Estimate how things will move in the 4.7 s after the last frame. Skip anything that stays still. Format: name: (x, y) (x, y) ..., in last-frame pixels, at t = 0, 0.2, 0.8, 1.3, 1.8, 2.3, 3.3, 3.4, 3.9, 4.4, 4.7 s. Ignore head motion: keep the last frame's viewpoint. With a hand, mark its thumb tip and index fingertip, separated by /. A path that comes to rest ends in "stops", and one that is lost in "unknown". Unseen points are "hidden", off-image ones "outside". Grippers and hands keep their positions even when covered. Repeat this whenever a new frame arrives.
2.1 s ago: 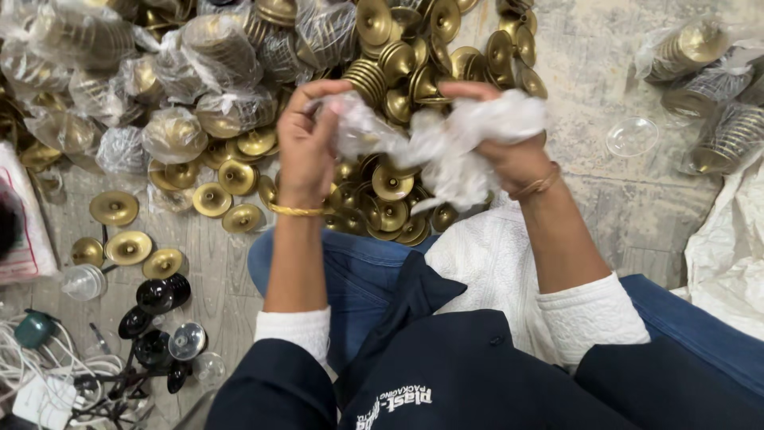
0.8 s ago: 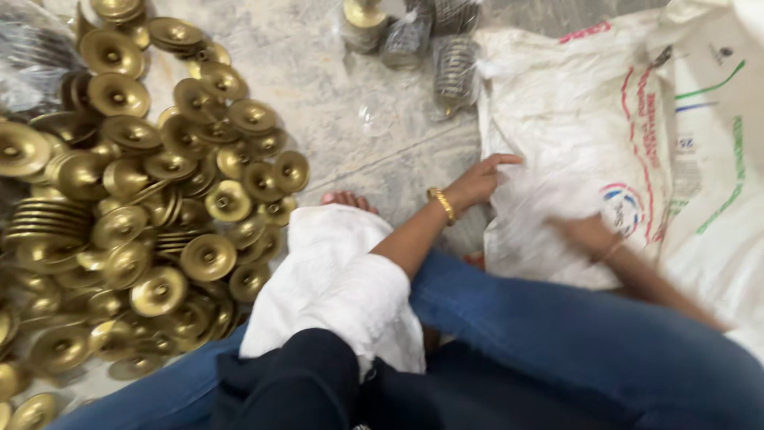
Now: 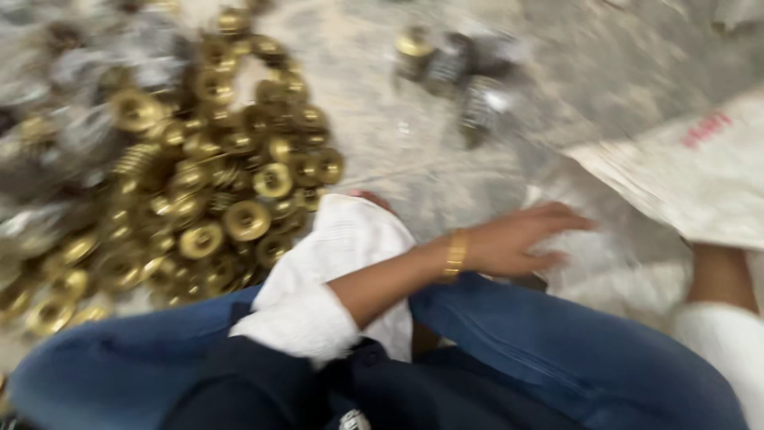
white woven sack with red print: (674, 191) (607, 198) (335, 225) stops
white textured cloth: (340, 251) (361, 271) (395, 267) (401, 265) (397, 259) (357, 253) (356, 276) (395, 243) (371, 265) stops
heap of loose gold discs: (221, 167) (221, 167) (221, 167) (221, 167) (221, 167) (221, 167) (221, 167) (221, 167) (218, 175) (240, 133) (225, 138)
left hand: (556, 255)/(587, 219) (346, 221)/(343, 208) (337, 270)/(326, 247) (314, 262)/(314, 231) (283, 278)/(273, 256) (306, 311)/(306, 306) (327, 343)/(327, 319) (333, 341)/(334, 328) (179, 268)/(153, 254) (202, 200)/(141, 194) (89, 260)/(60, 300)
right hand: (645, 169)/(677, 131) (624, 170)/(648, 130) (457, 228)/(473, 195) (449, 281)/(455, 241) (440, 158)/(455, 144) (337, 185)/(368, 170) (372, 162)/(374, 158) (430, 104)/(435, 101) (290, 243)/(247, 249) (259, 196)/(224, 195) (248, 227)/(214, 216)

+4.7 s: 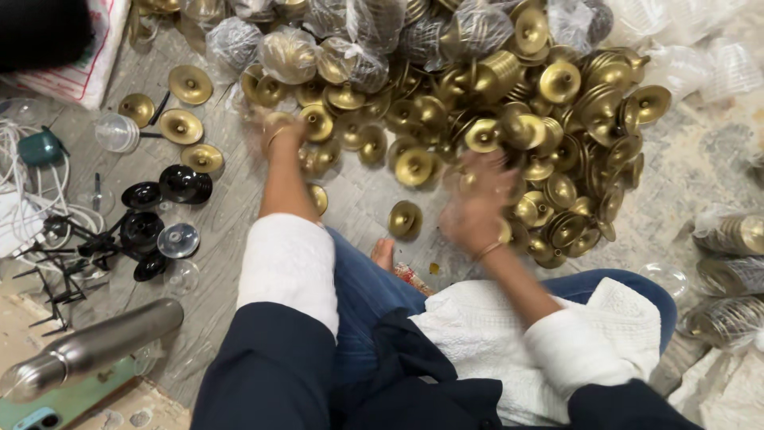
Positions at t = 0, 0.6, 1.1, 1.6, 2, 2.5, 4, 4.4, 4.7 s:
heap of loose gold discs: (513, 137) (520, 142) (530, 134) (544, 138) stops
bagged stack of gold discs: hidden (379, 5) outside (475, 153) (499, 178) (467, 209) hidden hidden hidden
bagged stack of gold discs: (352, 64) (352, 64) (352, 64) (352, 64) (352, 64) (352, 64) (448, 150) (465, 183) (486, 166)
bunch of clear plastic wrappers: hidden hidden hidden hidden hidden (490, 172) (493, 183) (530, 177) (558, 194)
left hand: (315, 106)/(266, 110) (395, 42)/(374, 5) (443, 22)/outside (496, 181)/(458, 124) (480, 176)/(485, 158) (444, 153)/(457, 156) (471, 167)/(444, 132) (460, 161)/(469, 151) (452, 136)/(476, 132)
right hand: (447, 207)/(442, 178) (432, 218)/(439, 182) (455, 188)/(480, 153) (501, 174)/(501, 155) (521, 168)/(513, 164) (548, 154)/(533, 166) (478, 174)/(482, 168) (516, 178)/(522, 177) (544, 182)/(541, 175)

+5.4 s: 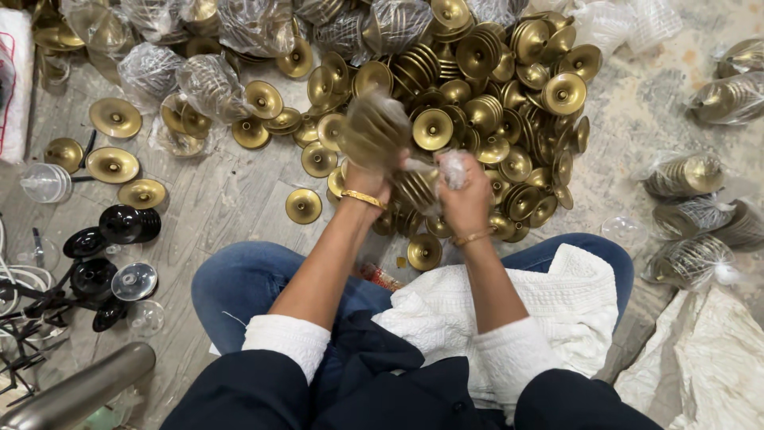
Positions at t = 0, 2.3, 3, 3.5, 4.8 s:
bagged stack of gold discs: (396, 24) hidden (443, 158) (455, 171) (442, 184)
bunch of clear plastic wrappers: (452, 170) (505, 177) (486, 182) (499, 179) (504, 169)
right hand: (440, 180)/(441, 167) (510, 155)/(501, 155) (468, 176)/(466, 177) (485, 175)/(490, 175) (482, 171)/(498, 156)

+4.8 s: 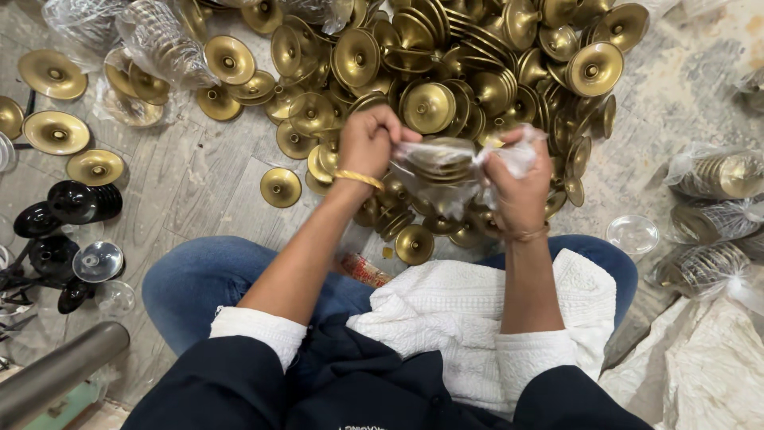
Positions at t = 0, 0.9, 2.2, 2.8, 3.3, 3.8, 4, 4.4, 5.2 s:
bagged stack of gold discs: (320, 10) (320, 10) (320, 10) (320, 10) outside (404, 116) (417, 140) (444, 117) (436, 144)
bunch of clear plastic wrappers: (511, 155) (464, 164) (461, 172) (480, 164) (506, 159) (454, 122) (470, 119) (500, 133) (490, 130)
left hand: (387, 135)/(406, 132) (436, 141)/(447, 132) (420, 128)/(423, 114) (395, 128)/(416, 98) (350, 9)/outside (427, 121)/(389, 72) (431, 137)/(415, 87) (398, 105)/(411, 94) (414, 99)/(412, 76)
right hand: (486, 156)/(506, 140) (454, 172)/(466, 154) (484, 150)/(465, 140) (463, 165)/(474, 154) (496, 144)/(490, 136) (438, 136)/(445, 124) (463, 127)/(471, 118) (512, 116)/(490, 109) (481, 115)/(490, 111)

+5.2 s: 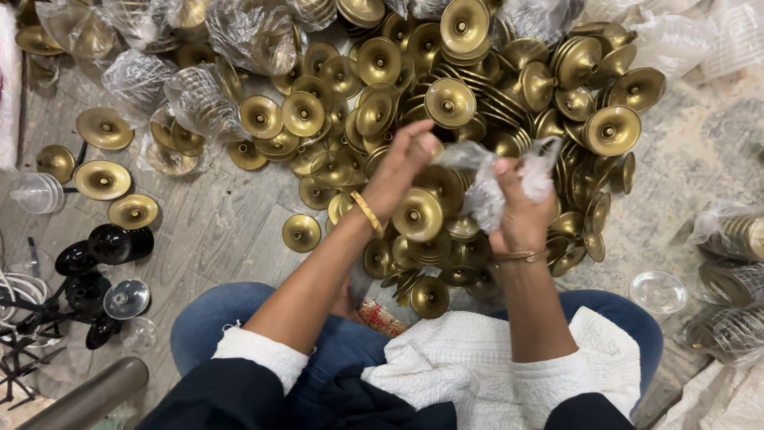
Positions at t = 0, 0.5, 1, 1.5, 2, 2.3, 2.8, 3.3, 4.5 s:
bagged stack of gold discs: (452, 200) (447, 218) hidden hidden hidden hidden hidden hidden hidden
bunch of clear plastic wrappers: (507, 182) (540, 178) (566, 189) (481, 189) (500, 242) (532, 255) (575, 225) (583, 235) (526, 215)
stack of glossy black discs: hidden hidden hidden (415, 134) (404, 280) (377, 316) (91, 245) (122, 239) (122, 245)
left hand: (433, 151)/(431, 128) (447, 252)/(475, 190) outside (382, 141)/(383, 113) (463, 247)/(450, 176) (465, 272)/(435, 191) (166, 209)/(109, 175) (185, 216)/(139, 195) (458, 214)/(469, 169)
right hand: (498, 168)/(507, 163) (553, 155)/(559, 155) (639, 166)/(619, 181) (451, 192)/(472, 139) (457, 262)/(480, 194) (509, 259)/(546, 181) (582, 198)/(585, 193) (603, 206)/(611, 198) (571, 184)/(553, 187)

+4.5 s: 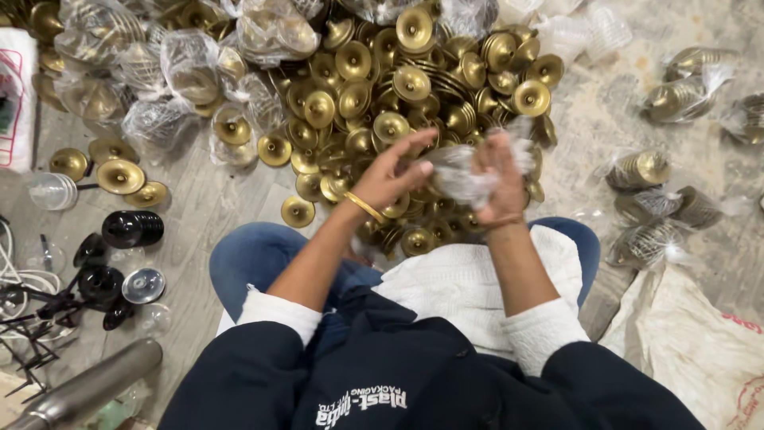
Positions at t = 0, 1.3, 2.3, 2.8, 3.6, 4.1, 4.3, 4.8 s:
bunch of clear plastic wrappers: (477, 167) hidden (433, 192) (409, 152) (477, 141) (472, 144) (461, 162) (521, 138)
bagged stack of gold discs: (258, 103) (258, 103) (262, 96) (384, 95) (410, 125) (410, 172) (399, 146) hidden
small clear bag of gold discs: (232, 131) (232, 131) hidden hidden hidden hidden hidden (368, 146)
left hand: (426, 169)/(430, 136) (387, 271)/(407, 254) (292, 94)/(232, 70) (363, 125)/(350, 87) (387, 139)/(386, 108) (395, 159)/(418, 147) (368, 122)/(395, 122) (331, 108)/(332, 98)
right hand: (506, 137)/(493, 142) (466, 245)/(476, 233) (430, 187)/(421, 177) (389, 142)/(399, 122) (470, 121)/(472, 116) (464, 127)/(459, 126) (474, 120)/(471, 117) (555, 112)/(559, 117)

